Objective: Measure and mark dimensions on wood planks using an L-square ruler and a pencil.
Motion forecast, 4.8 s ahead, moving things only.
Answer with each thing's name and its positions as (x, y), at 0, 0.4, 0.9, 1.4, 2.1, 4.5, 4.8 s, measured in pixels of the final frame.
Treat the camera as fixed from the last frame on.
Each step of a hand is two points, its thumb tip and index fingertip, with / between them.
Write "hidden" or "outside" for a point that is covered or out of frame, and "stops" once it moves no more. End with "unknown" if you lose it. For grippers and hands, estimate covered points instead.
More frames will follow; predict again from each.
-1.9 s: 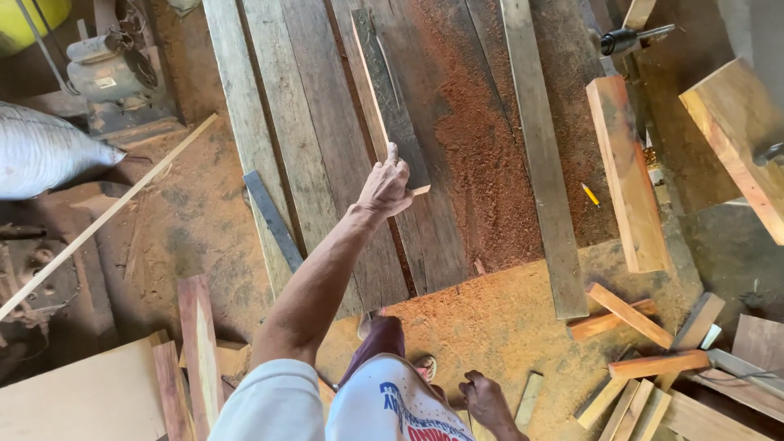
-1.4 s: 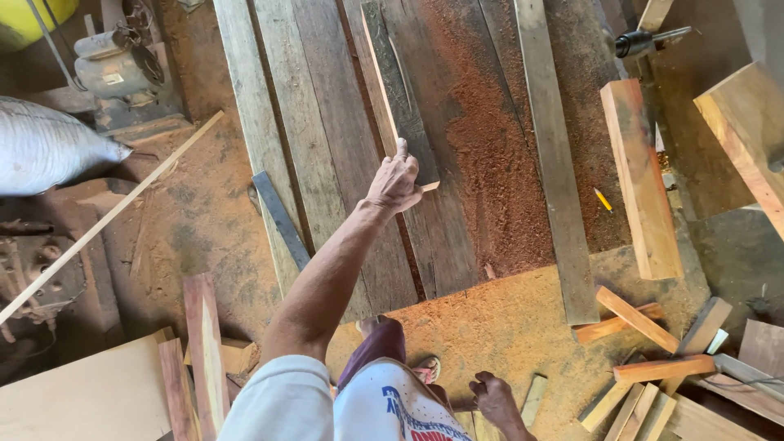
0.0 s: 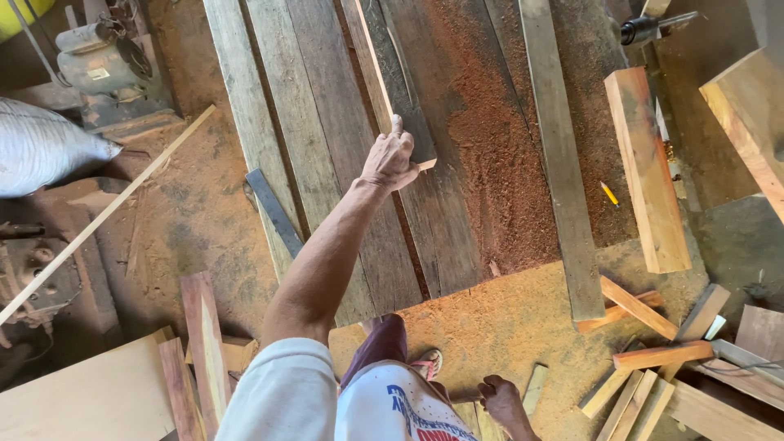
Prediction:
reddish-brown wood plank: (387, 80) (386, 76) (385, 72) (383, 69) (385, 62) (366, 171) (364, 177)
left hand: (409, 167)/(402, 147) (404, 158)/(399, 143) (405, 153)/(397, 136) (404, 145)/(397, 129) (410, 141)/(400, 126) (375, 235)/(360, 225) (395, 207)/(347, 191)
right hand: (480, 385)/(481, 383) (481, 385)/(480, 384) (483, 390)/(479, 390) (482, 390)/(481, 390) (491, 396)/(486, 390) (524, 404)/(521, 404) (579, 321)/(571, 326)

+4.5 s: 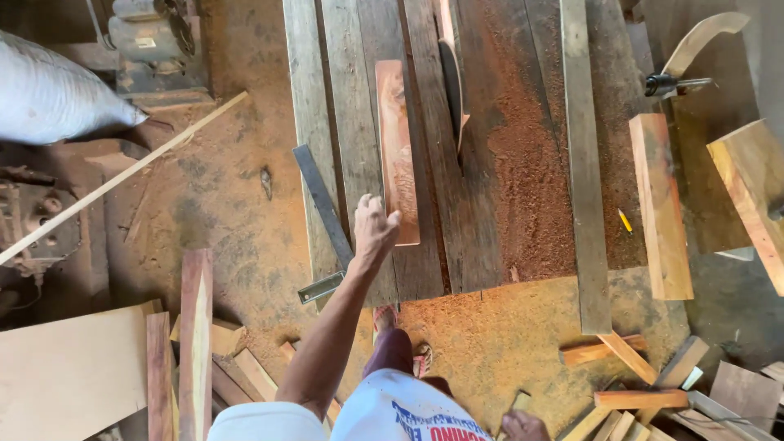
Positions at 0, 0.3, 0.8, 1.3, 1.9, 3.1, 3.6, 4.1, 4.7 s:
reddish-brown wood plank: (397, 152) (392, 154) (382, 141) (391, 129) (392, 127) (412, 248) (442, 286) (424, 267) (401, 258)
thin orange wood slab with a dark side: (453, 61) (453, 61) (453, 61) (453, 61) (485, 55) hidden hidden hidden hidden
left hand: (395, 213)/(381, 202) (417, 190)/(374, 169) (400, 183)/(359, 163) (403, 175)/(360, 162) (407, 174)/(364, 158) (419, 284)/(390, 261) (419, 324)/(401, 282) (387, 262)/(387, 245) (412, 326)/(418, 321)
right hand: (508, 411)/(504, 412) (574, 324)/(565, 329) (574, 81)/(571, 85) outside/(455, 7) (503, 16)/(501, 26) unknown

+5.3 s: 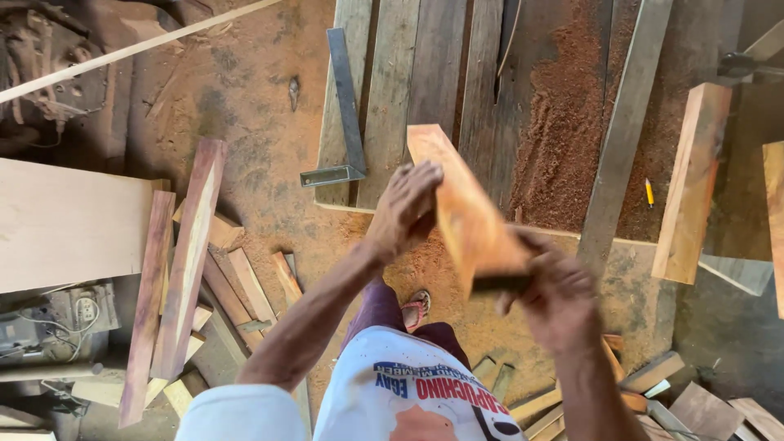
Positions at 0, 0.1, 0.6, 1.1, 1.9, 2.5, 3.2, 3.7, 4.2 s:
reddish-brown wood plank: (463, 211) (467, 119) (402, 139) (397, 138) (414, 139) stops
metal L-square ruler: (347, 113) (347, 113) (347, 113) (347, 113) (331, 132) (320, 89) (331, 74) (333, 73) (335, 68)
short yellow pencil: (649, 192) (649, 192) (649, 192) (649, 192) (649, 192) (683, 229) (456, 195) (452, 196) (438, 87)
left hand: (426, 199)/(437, 170) (439, 161)/(438, 141) (389, 138)/(386, 146) (401, 164)/(382, 151) (335, 115)/(330, 114) (358, 78)/(359, 76) (378, 89)/(382, 80) (381, 86)/(384, 78) (379, 85)/(380, 82)
right hand: (525, 260)/(508, 247) (518, 233)/(512, 223) (429, 234)/(425, 237) (417, 235)/(413, 231) (640, 231)/(634, 232) (668, 233)/(664, 243) (458, 222)/(460, 214) (456, 226)/(457, 216) (449, 103)/(442, 111)

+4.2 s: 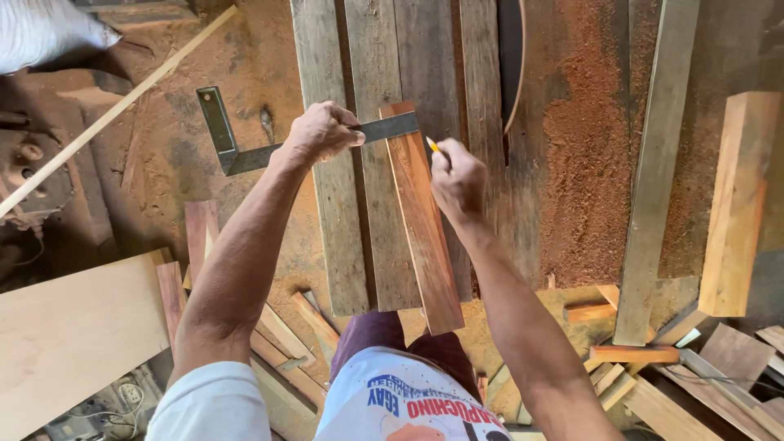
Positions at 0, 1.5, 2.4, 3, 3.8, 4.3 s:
metal L-square ruler: (309, 145) (302, 149) (339, 302) (349, 304) (346, 296) (353, 313)
short yellow pencil: (432, 145) (418, 113) (499, 323) (478, 315) (451, 274) (456, 285)
left hand: (361, 141)/(360, 133) (358, 140)/(355, 131) (382, 278)/(383, 263) (394, 284)/(395, 270) (392, 277)/(391, 269) (396, 294)/(399, 295)
right hand: (446, 150)/(439, 157) (431, 113)/(431, 127) (496, 324)/(492, 312) (479, 317)/(476, 305) (457, 269)/(451, 278) (464, 285)/(461, 288)

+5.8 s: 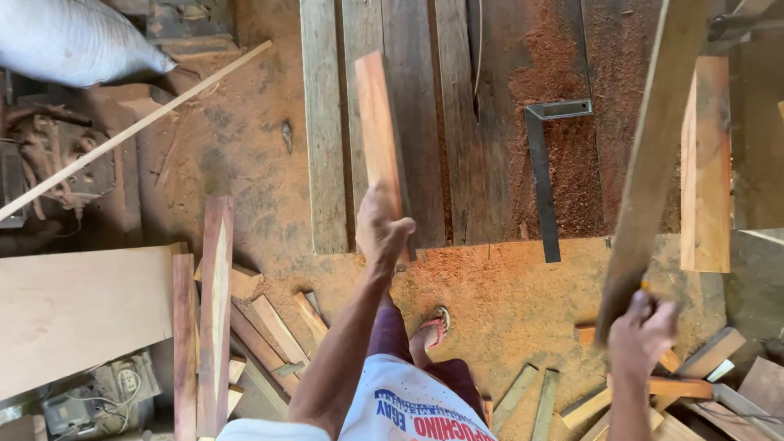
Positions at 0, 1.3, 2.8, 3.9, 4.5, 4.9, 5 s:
reddish-brown wood plank: (383, 153) (414, 167) (414, 167) hidden hidden hidden hidden
short yellow pencil: (644, 288) (425, 318) (426, 310) (437, 243) (414, 128) (400, 59) (405, 67)
long grey wooden straightedge: (653, 159) (400, 180) (404, 177) (404, 187) (397, 178) (390, 172) (392, 164)
left hand: (410, 224)/(375, 183) (400, 159)/(380, 118) (401, 149)/(384, 115) (407, 188)/(389, 122) stops
right hand: (640, 293)/(639, 303) (424, 331)/(431, 330) (426, 322)/(432, 321) (441, 258)/(440, 254) (423, 144)/(426, 149) (409, 70)/(412, 71) (415, 79)/(417, 84)

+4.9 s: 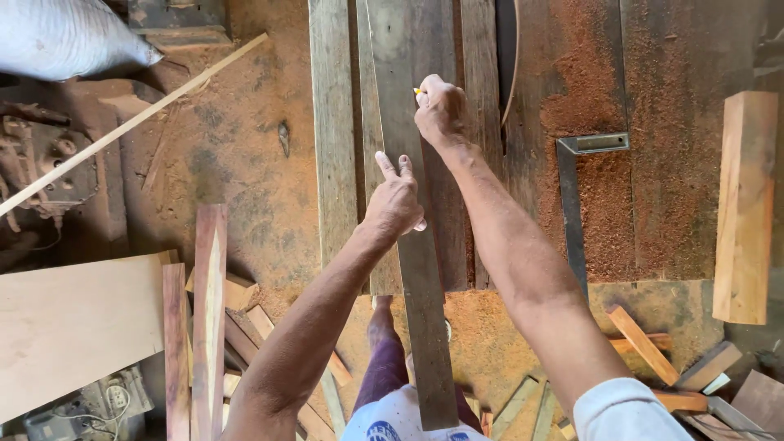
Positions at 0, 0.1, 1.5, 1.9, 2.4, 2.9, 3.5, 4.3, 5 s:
reddish-brown wood plank: hidden hidden (402, 174) (460, 224) (483, 249) (481, 230) (483, 222) (486, 207) (488, 194)
short yellow pencil: (418, 91) (424, 101) (649, 287) (723, 256) stops
long grey wooden straightedge: (415, 239) (417, 229) (684, 189) (716, 217) stops
left hand: (418, 223)/(398, 153) (420, 222)/(400, 150) (428, 251)/(389, 236) (482, 310)/(450, 290) (509, 281)/(454, 240) (501, 250)/(459, 209) (502, 244)/(459, 202) (503, 230)/(462, 187) (506, 218)/(464, 174)
right hand: (422, 92)/(424, 93) (428, 102)/(430, 108) (640, 282)/(641, 290) (662, 253)/(662, 250) (477, 369)/(509, 323) (491, 343)/(506, 306) (493, 335)/(507, 297) (491, 324)/(508, 284) (496, 310)/(510, 271)

